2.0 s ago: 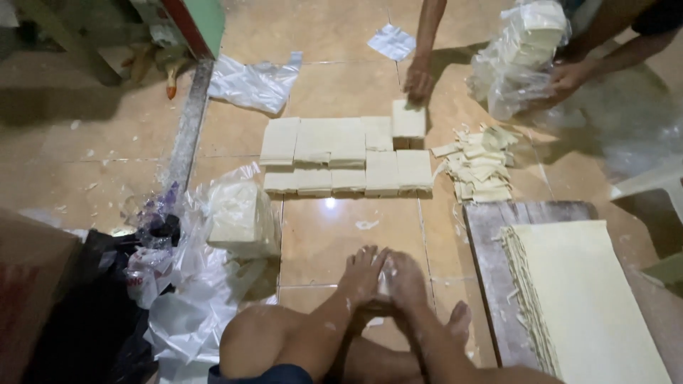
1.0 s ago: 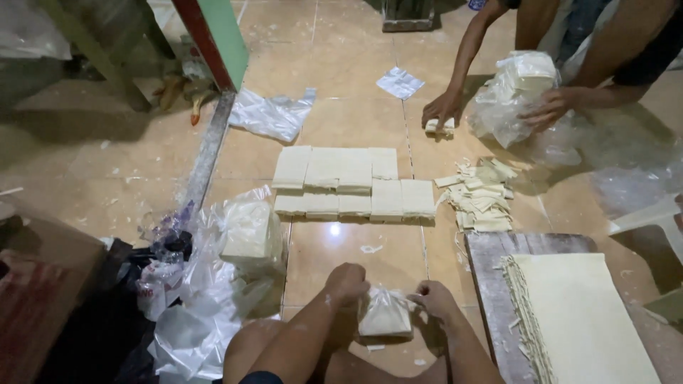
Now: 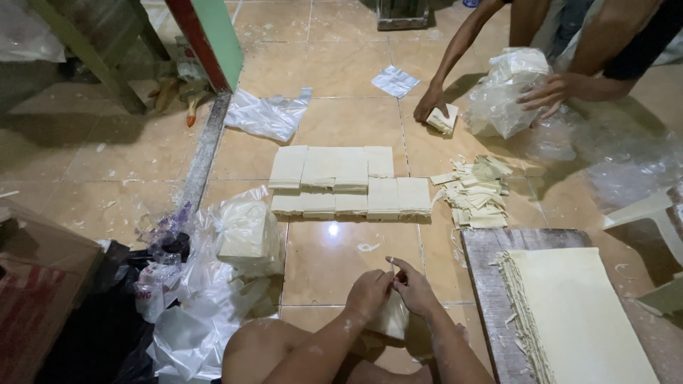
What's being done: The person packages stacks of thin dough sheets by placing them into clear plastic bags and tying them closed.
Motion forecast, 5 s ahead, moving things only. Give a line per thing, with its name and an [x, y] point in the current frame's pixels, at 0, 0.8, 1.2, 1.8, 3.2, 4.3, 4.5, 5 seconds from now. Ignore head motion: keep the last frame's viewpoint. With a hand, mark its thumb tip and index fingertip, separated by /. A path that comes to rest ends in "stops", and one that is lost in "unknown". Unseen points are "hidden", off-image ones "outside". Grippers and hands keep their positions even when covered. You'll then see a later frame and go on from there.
bagged stack of dough sheets: [391, 313] [380, 308] [383, 320] [338, 306] [219, 253] stops
clear plastic bag: hidden hidden hidden hidden [190, 340] [300, 357] [323, 348] [407, 314]
left hand: [389, 286]/[390, 279] [387, 278]/[385, 281] [384, 294]/[367, 274] [340, 322]/[338, 278] [185, 350]/[171, 332] [332, 296]/[333, 292] [374, 287]/[373, 278] [404, 335]/[394, 314]
right hand: [396, 285]/[389, 259] [398, 283]/[397, 281] [390, 295]/[407, 296] [339, 289]/[344, 267] [351, 313]/[360, 310] [342, 319]/[345, 331] [373, 327]/[383, 344] [397, 299]/[400, 305]

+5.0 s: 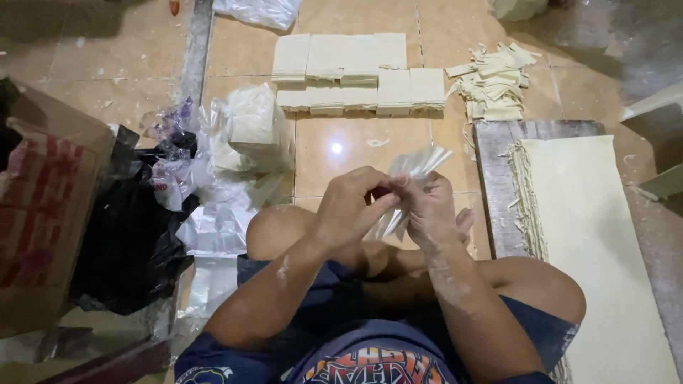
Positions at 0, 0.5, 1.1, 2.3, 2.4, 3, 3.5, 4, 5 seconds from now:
clear plastic bag: [406, 187] [382, 176] [285, 133] [403, 165] [404, 161] [406, 165] [438, 183] [468, 196] [443, 188]
stack of square dough sheets: [290, 58] [290, 58] [290, 58] [278, 51] [278, 46] [283, 16] [378, 159] [450, 179] [414, 202]
clear plastic bag: hidden [399, 206] [357, 208] [335, 196] stops
left hand: [402, 201]/[393, 184] [336, 148]/[341, 147] [246, 102]/[248, 98] [277, 41]/[274, 44] [282, 26]/[267, 36] [287, 13]/outside [368, 160]/[356, 129] [440, 204]/[445, 161] [419, 197]/[418, 158]
right hand: [396, 177]/[399, 182] [428, 187]/[422, 192] [372, 193]/[391, 175] [433, 145]/[430, 147] [432, 141]/[430, 146] [434, 144]/[432, 152] [440, 142]/[439, 152] [467, 158]/[464, 158] [456, 186]/[453, 185]

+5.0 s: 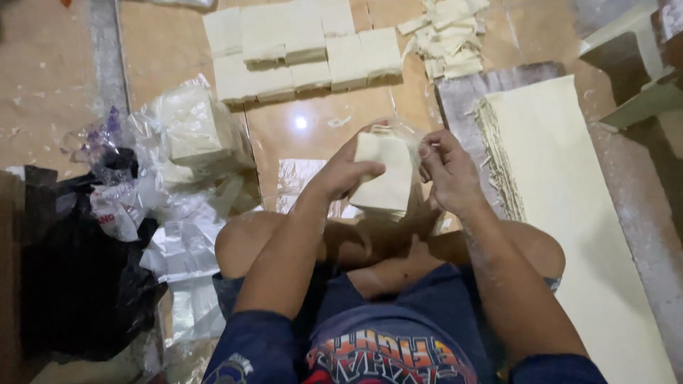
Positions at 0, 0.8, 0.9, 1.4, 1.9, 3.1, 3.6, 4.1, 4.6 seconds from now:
clear plastic bag: [411, 155] [372, 142] [364, 148] [359, 144] [336, 177] [351, 171] [361, 179] [353, 170] [364, 162]
stack of square dough sheets: [384, 173] [367, 142] [361, 144] [358, 131] [337, 174] [351, 176] [362, 183] [353, 174] [365, 165]
left hand: [388, 170]/[380, 126] [361, 139]/[309, 130] [355, 134]/[302, 131] [355, 142]/[324, 117] [303, 153]/[300, 162] [343, 152]/[358, 150] [353, 164]/[354, 164] [360, 141]/[360, 151] [351, 173]/[342, 133]
right hand: [425, 151]/[421, 150] [407, 175]/[400, 184] [387, 194]/[383, 197] [364, 182]/[362, 196] [367, 167]/[367, 177] [355, 144]/[345, 133] [368, 155]/[364, 147] [366, 152]/[363, 140] [393, 130]/[397, 126]

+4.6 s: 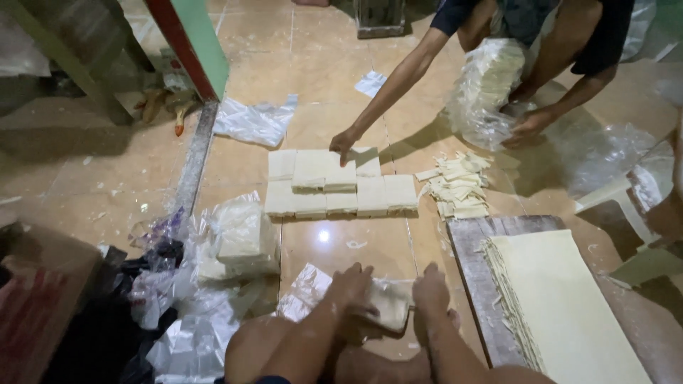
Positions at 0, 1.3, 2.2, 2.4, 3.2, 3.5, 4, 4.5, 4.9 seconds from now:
clear plastic bag: [388, 302] [380, 300] [374, 304] [375, 305] [366, 284] [222, 294] [210, 263] [200, 255] [200, 255]
stack of square dough sheets: [388, 305] [380, 303] [373, 307] [375, 308] [368, 283] [229, 292] [215, 265] [200, 257] [200, 257]
clear plastic bag: [305, 292] [305, 292] [305, 292] [305, 292] [305, 292] [305, 292] [305, 292] [324, 281] [351, 250]
left hand: [375, 311]/[371, 271] [376, 273]/[384, 271] [380, 276]/[380, 282] [375, 295]/[371, 285] [366, 299]/[358, 265] [222, 297]/[214, 286] [210, 262]/[190, 253] [240, 260]/[227, 238] [344, 250]/[340, 245]
right hand: [418, 275]/[422, 272] [384, 277]/[380, 270] [384, 284]/[384, 277] [392, 289]/[392, 287] [375, 265]/[373, 258] [343, 294]/[352, 280] [320, 325]/[329, 299] [348, 282]/[358, 288] [374, 276]/[387, 242]

